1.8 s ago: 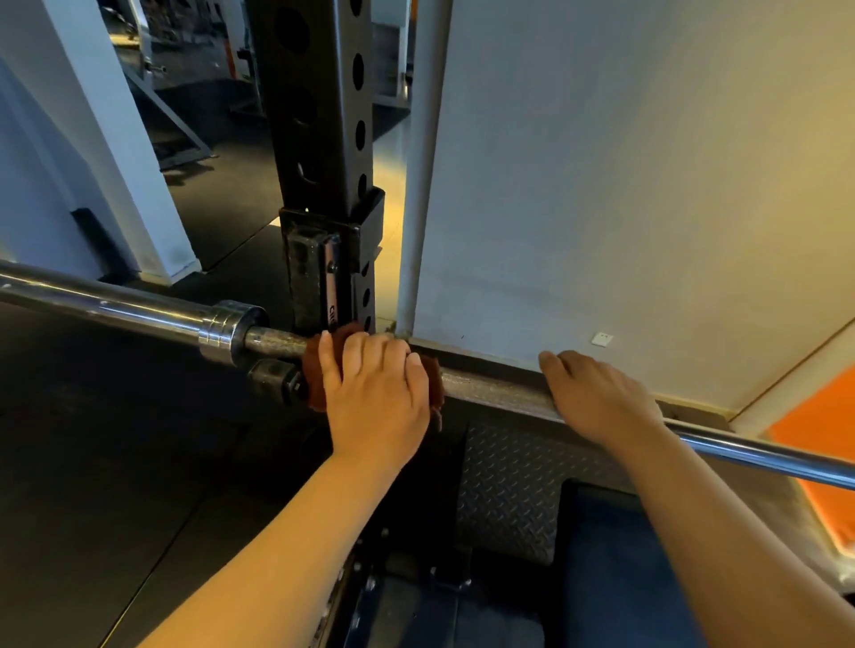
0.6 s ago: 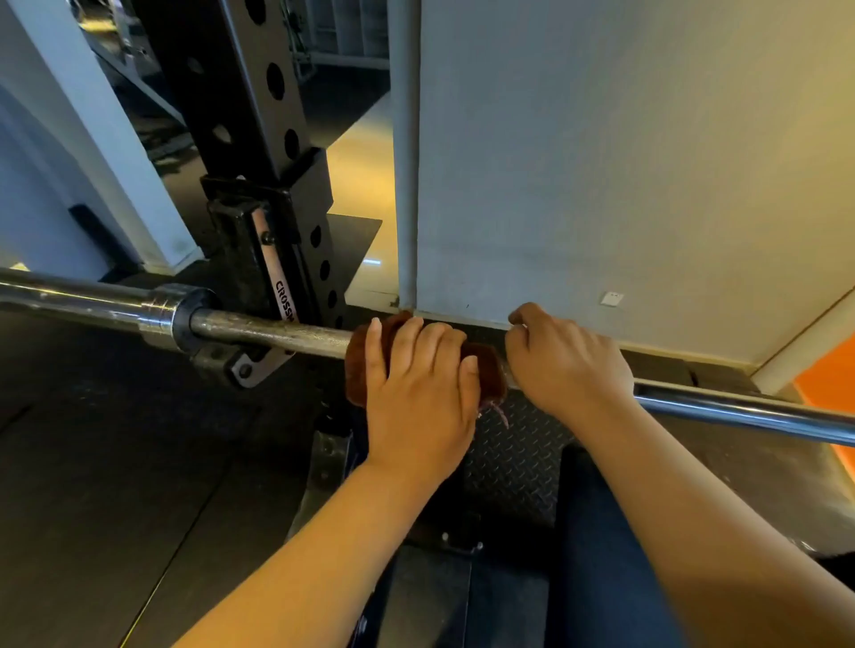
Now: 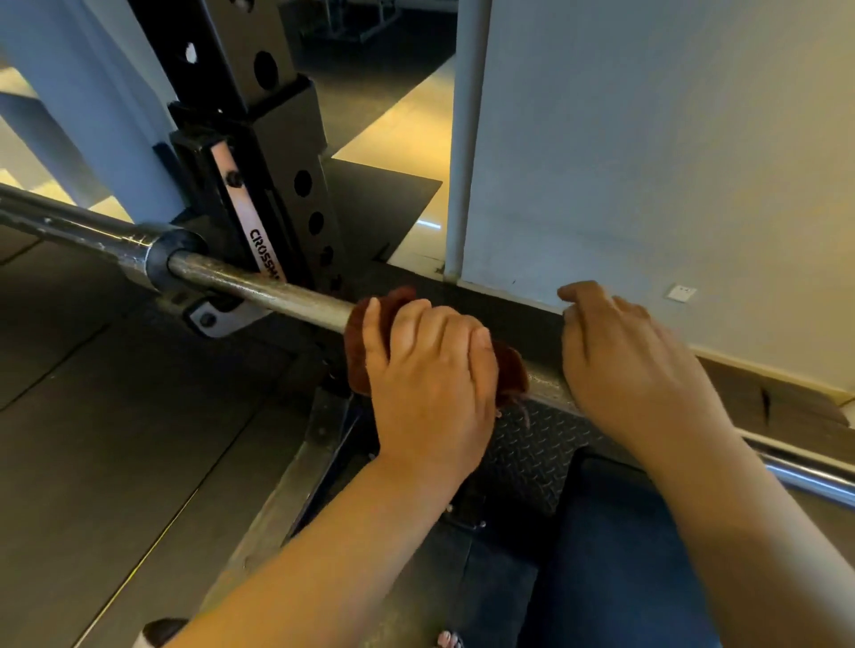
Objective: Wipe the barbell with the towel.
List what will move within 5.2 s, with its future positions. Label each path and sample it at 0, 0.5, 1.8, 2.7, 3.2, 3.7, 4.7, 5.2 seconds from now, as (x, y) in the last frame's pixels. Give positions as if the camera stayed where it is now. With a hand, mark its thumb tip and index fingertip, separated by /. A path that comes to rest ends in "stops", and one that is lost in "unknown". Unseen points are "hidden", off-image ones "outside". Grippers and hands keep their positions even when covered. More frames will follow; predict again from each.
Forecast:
dark reddish-brown towel: (433, 351) (417, 348) (299, 307) (358, 323) (322, 308) (330, 317) (323, 320) (398, 342)
left hand: (473, 324)/(476, 337) (463, 350)/(457, 323) (286, 290)/(307, 273) (354, 325)/(366, 287) (317, 304)/(339, 280) (341, 329)/(352, 281) (330, 312)/(344, 287) (381, 340)/(398, 309)
right hand: (571, 311)/(563, 292) (490, 287)/(478, 276) (471, 295)/(484, 285) (471, 299)/(479, 307) (475, 301)/(485, 328) (465, 305)/(472, 311) (468, 300)/(477, 303) (483, 306)/(489, 281)

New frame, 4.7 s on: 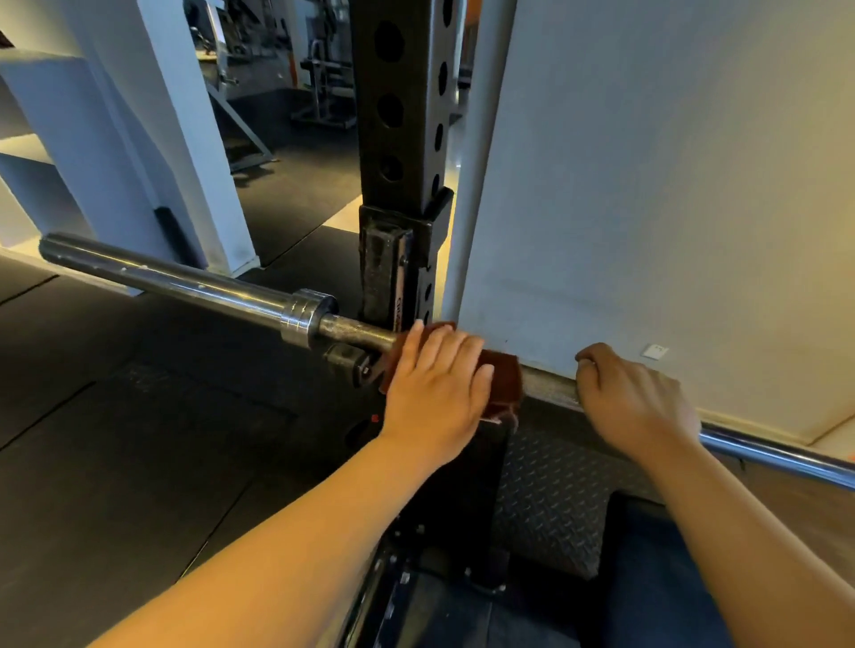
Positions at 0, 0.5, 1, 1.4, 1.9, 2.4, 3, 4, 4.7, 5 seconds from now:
dark reddish-brown towel: (465, 371) (534, 388) (535, 386) (460, 375) (432, 360) (457, 362) (481, 380) (603, 408) (568, 402) (630, 411)
left hand: (482, 365)/(474, 345) (528, 386)/(525, 362) (528, 391)/(526, 358) (443, 362)/(459, 327) (415, 362)/(421, 317) (430, 359)/(425, 320) (441, 359)/(448, 339) (484, 331)/(457, 368) (520, 344)/(495, 370) (523, 343)/(490, 377)
right hand: (587, 355)/(581, 358) (598, 359)/(592, 340) (587, 360)/(589, 347) (486, 416)/(476, 354) (436, 373)/(440, 335) (454, 372)/(466, 333) (478, 377)/(487, 348) (607, 406)/(609, 378) (573, 400)/(579, 356) (612, 404)/(613, 376)

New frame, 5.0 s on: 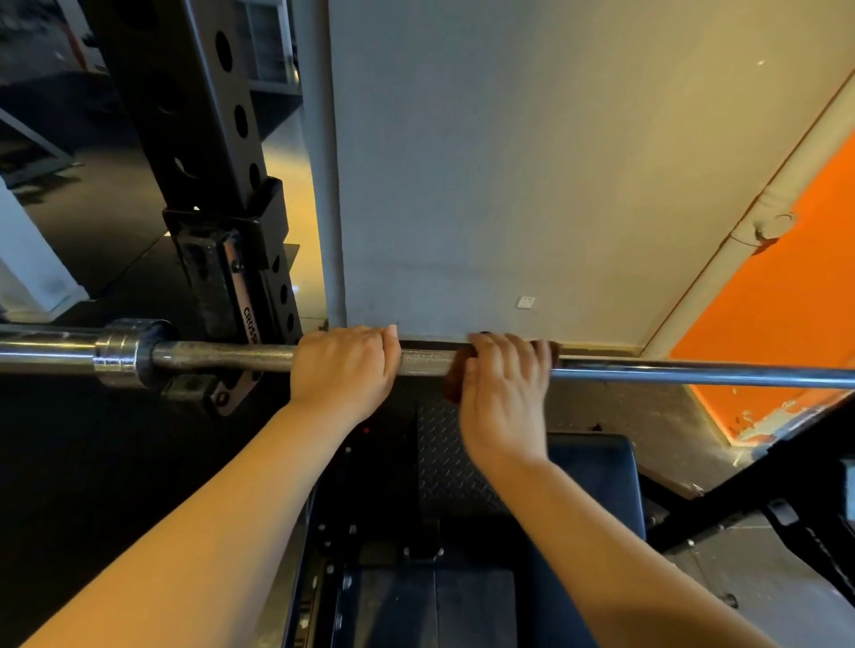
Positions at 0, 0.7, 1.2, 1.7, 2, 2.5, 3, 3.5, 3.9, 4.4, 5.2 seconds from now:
dark reddish-brown towel: (494, 366) (496, 369) (551, 374) (573, 373) (641, 369) (682, 376) (754, 374) (775, 375) (843, 378) outside outside
left hand: (388, 326)/(364, 368) (393, 322)/(362, 365) (393, 322)/(362, 364) (520, 351)/(494, 362) (521, 329)/(500, 377) (517, 330)/(488, 373) (594, 338)/(561, 380) (612, 339)/(592, 381) (645, 339)/(609, 386) (690, 338)/(642, 368) (780, 347)/(715, 366)
right hand: (477, 365)/(475, 338) (485, 378)/(486, 337) (551, 376)/(545, 342) (578, 374)/(570, 341) (616, 359)/(615, 336) (658, 368)/(654, 342) (729, 367)/(719, 346) (747, 366)/(742, 345) (836, 369)/(819, 349) outside outside

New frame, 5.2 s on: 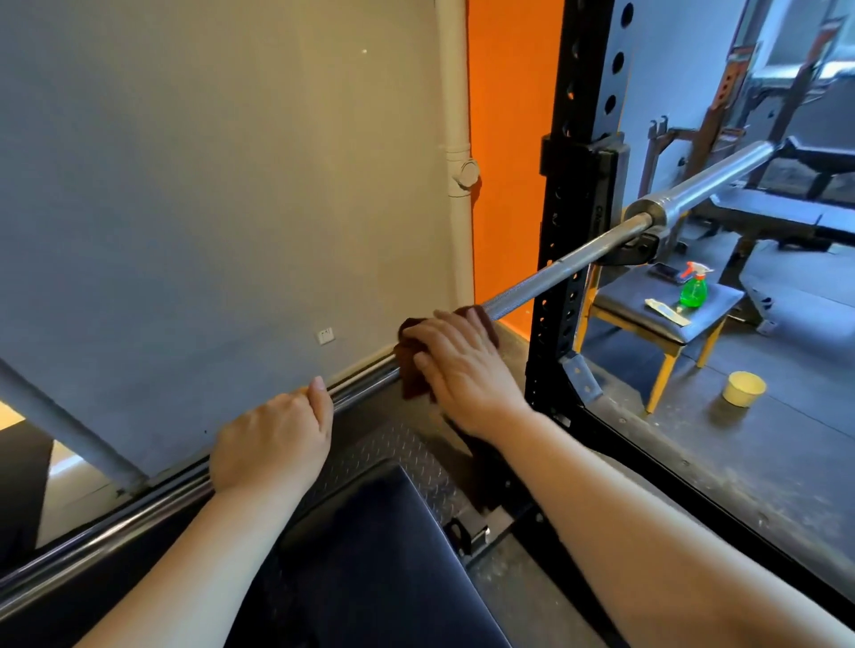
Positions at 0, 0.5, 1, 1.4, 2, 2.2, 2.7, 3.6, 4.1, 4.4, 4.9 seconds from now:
dark reddish-brown towel: (438, 347) (461, 331) (491, 309) (499, 302) (542, 270) (523, 286) (542, 272) (565, 259) (579, 252) (605, 233) (567, 260)
left hand: (316, 376)/(300, 414) (326, 368)/(316, 408) (390, 352)/(376, 377) (422, 339)/(407, 362) (455, 317)/(435, 333) (469, 308)/(450, 323) (492, 293)/(474, 314) (527, 270)/(513, 296) stops
right hand: (426, 347)/(414, 324) (445, 332)/(439, 311) (484, 308)/(476, 292) (492, 296)/(480, 290) (531, 271)/(517, 266) (504, 293)/(491, 285) (535, 278)/(519, 269) (549, 270)/(538, 257) (570, 257)/(553, 255) (590, 240)/(577, 241) (551, 265)/(533, 267)

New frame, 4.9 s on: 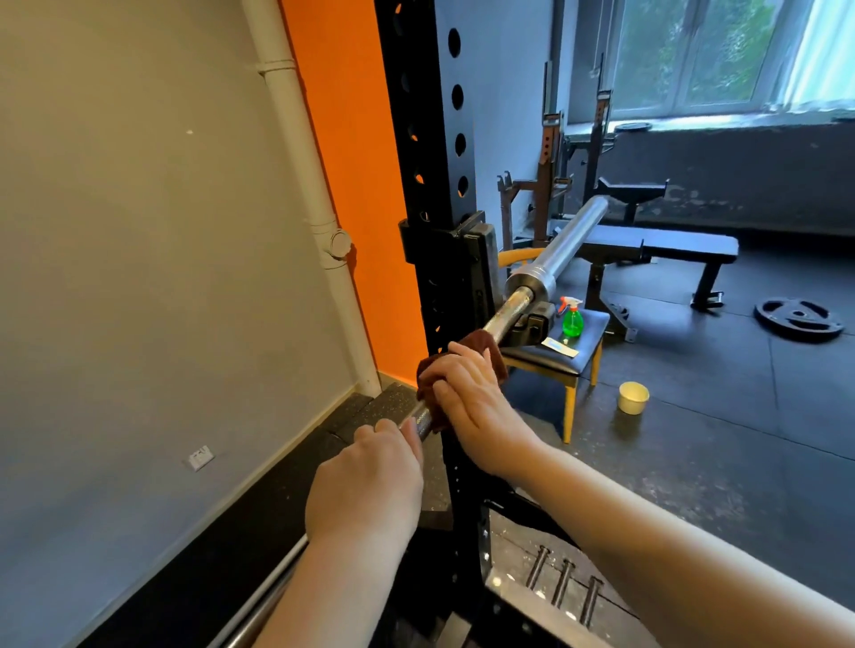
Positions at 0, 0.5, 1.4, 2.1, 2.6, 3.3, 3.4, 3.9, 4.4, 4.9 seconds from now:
dark reddish-brown towel: (460, 371) (439, 393) (306, 567) outside outside outside outside hidden hidden hidden
left hand: (415, 412)/(397, 437) (375, 472)/(371, 454) outside outside unknown
right hand: (442, 384)/(422, 385) (425, 402)/(406, 397) (263, 602)/(259, 541) outside outside unknown

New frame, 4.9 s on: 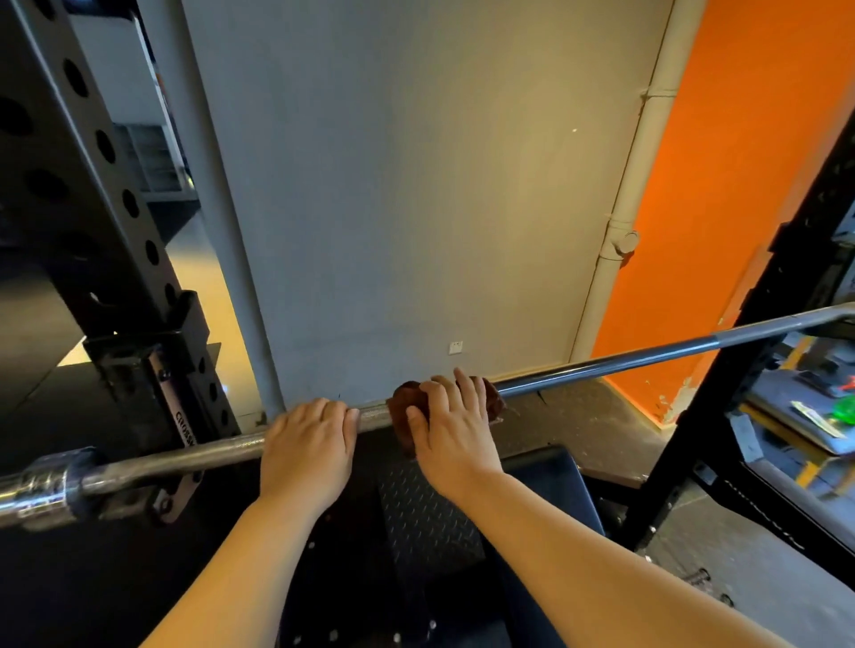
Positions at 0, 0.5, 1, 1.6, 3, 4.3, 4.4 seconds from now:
dark reddish-brown towel: (441, 406) (412, 418) (412, 412) (313, 435) (18, 478) outside outside
left hand: (350, 404)/(341, 429) (313, 421)/(303, 428) (292, 432)/(290, 421) (244, 465)/(224, 431) outside/(10, 529) outside outside
right hand: (414, 406)/(418, 383) (380, 411)/(383, 395) (379, 418)/(384, 394) (287, 455)/(278, 415) (34, 508)/outside outside outside

